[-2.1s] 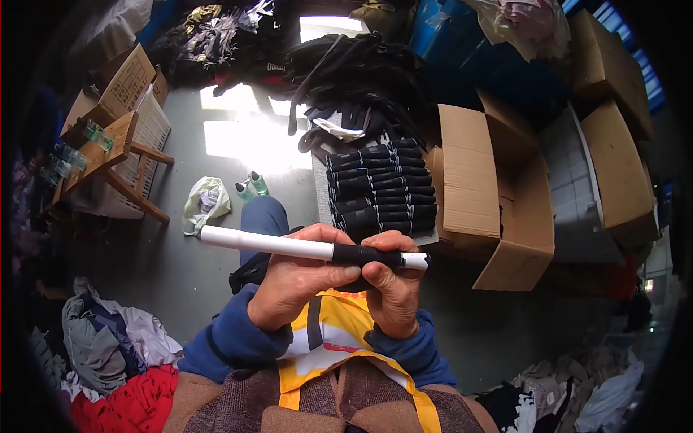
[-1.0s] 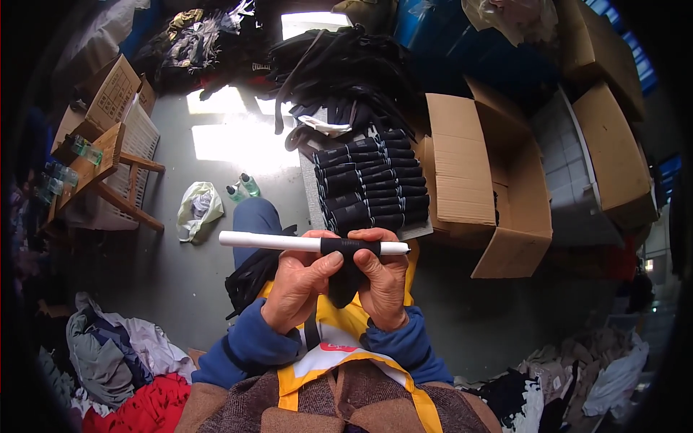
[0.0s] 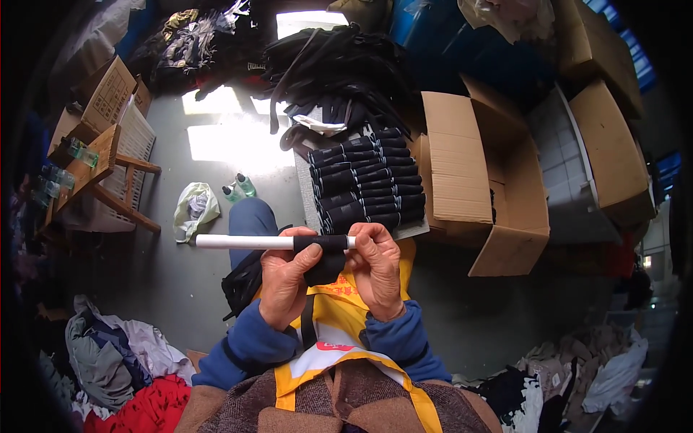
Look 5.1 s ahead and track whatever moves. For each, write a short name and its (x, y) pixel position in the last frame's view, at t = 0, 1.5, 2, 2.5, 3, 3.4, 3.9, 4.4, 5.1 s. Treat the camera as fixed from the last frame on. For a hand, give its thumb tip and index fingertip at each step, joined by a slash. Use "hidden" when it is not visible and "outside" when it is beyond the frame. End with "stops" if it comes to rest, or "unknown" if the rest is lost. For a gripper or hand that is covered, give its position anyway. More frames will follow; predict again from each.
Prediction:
white plastic tube: (279, 242) (292, 243) (293, 244) (295, 245) (295, 249) (295, 245) (293, 247) (292, 250) (301, 243)
black fabric strap: (321, 250) (325, 251) (328, 253) (330, 251) (330, 252) (328, 250) (327, 249) (328, 250) (334, 248)
left hand: (318, 248)/(313, 234) (320, 254)/(314, 234) (321, 257)/(314, 235) (320, 254)/(316, 235) (323, 257)/(317, 237) (316, 252)/(310, 234) (320, 256)/(311, 237) (313, 255)/(301, 240) (323, 256)/(311, 237)
right hand: (356, 243)/(360, 233) (337, 250)/(336, 233) (337, 253)/(336, 232) (337, 250)/(338, 230) (337, 250)/(340, 233) (333, 248)/(339, 232) (334, 250)/(339, 235) (335, 249)/(341, 236) (338, 250)/(346, 235)

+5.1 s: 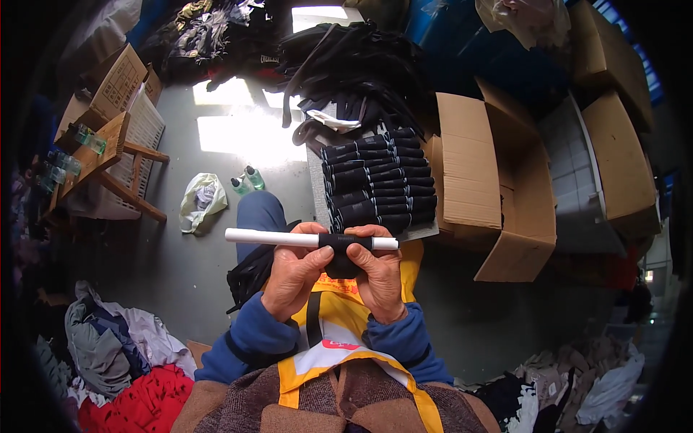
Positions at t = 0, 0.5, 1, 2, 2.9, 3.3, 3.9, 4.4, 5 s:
right hand: (349, 249)/(358, 234) (362, 242)/(361, 226) (350, 250)/(349, 232) stops

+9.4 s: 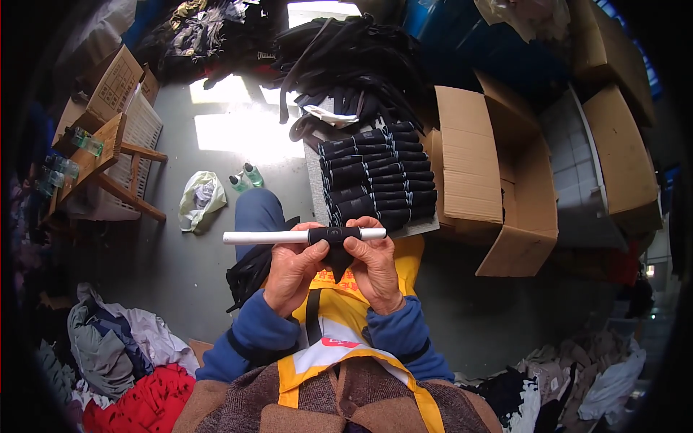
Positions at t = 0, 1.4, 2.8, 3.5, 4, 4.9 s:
white plastic tube: (304, 236) (301, 240) (301, 243) (303, 243) (303, 243) (314, 254)
right hand: (349, 240)/(359, 222) (345, 241)/(343, 223) (341, 242)/(341, 227) (342, 244)/(343, 229) (342, 244)/(343, 228) (333, 258)/(336, 235)

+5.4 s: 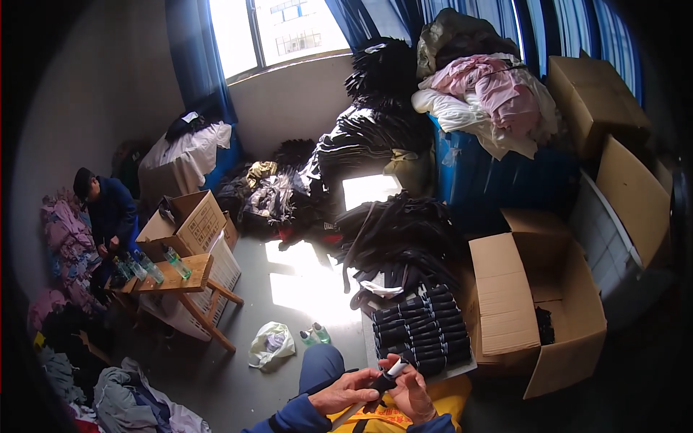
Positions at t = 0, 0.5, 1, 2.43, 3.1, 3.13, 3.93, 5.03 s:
white plastic tube: (368, 393) (403, 379) (412, 385) (389, 328) (402, 328) (401, 325) (348, 380) (343, 385)
black fabric strap: (382, 383) (414, 372) (420, 380) hidden hidden hidden hidden hidden
left hand: (378, 392)/(388, 385) (404, 386)/(403, 361) (406, 393)/(411, 391) (380, 350)/(381, 342) (385, 341)/(384, 331) (386, 340)/(384, 330) (339, 387)/(335, 384) (353, 412)/(358, 408)
right hand: (402, 373)/(395, 359) (415, 368)/(410, 362) (449, 369)/(420, 366) (425, 374)/(419, 372) (433, 373)/(427, 373) (432, 373)/(426, 373) (408, 382)/(403, 382) (369, 399)/(368, 391)

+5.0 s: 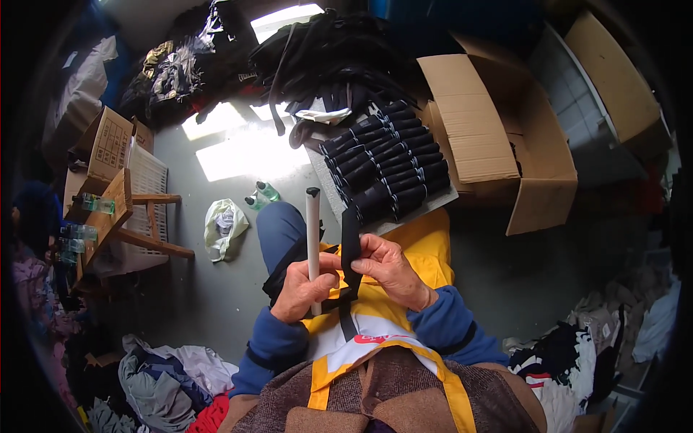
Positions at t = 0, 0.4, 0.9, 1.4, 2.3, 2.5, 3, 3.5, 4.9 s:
white plastic tube: (314, 251) (300, 235) (313, 229) (329, 226) (311, 226) (308, 230) (337, 225) (361, 247) (362, 251)
black fabric strap: (351, 251) (338, 266) (343, 242) (362, 246) (359, 241) (358, 243) (367, 247) (365, 258) (368, 254)
left hand: (339, 284)/(343, 276) (338, 255)/(332, 250) (349, 244)/(338, 237) (362, 241)/(351, 243) (345, 237)/(333, 243) (344, 240)/(333, 246) (343, 242)/(334, 250) (361, 255)/(354, 245) (349, 247)/(351, 246)
right hand: (353, 262)/(347, 251) (354, 270)/(351, 257) (357, 254)/(360, 245) (364, 252)/(362, 237) (360, 233)/(360, 228) (363, 231)/(362, 228) (370, 228)/(368, 221) (370, 243)/(363, 226) (380, 242)/(375, 208)

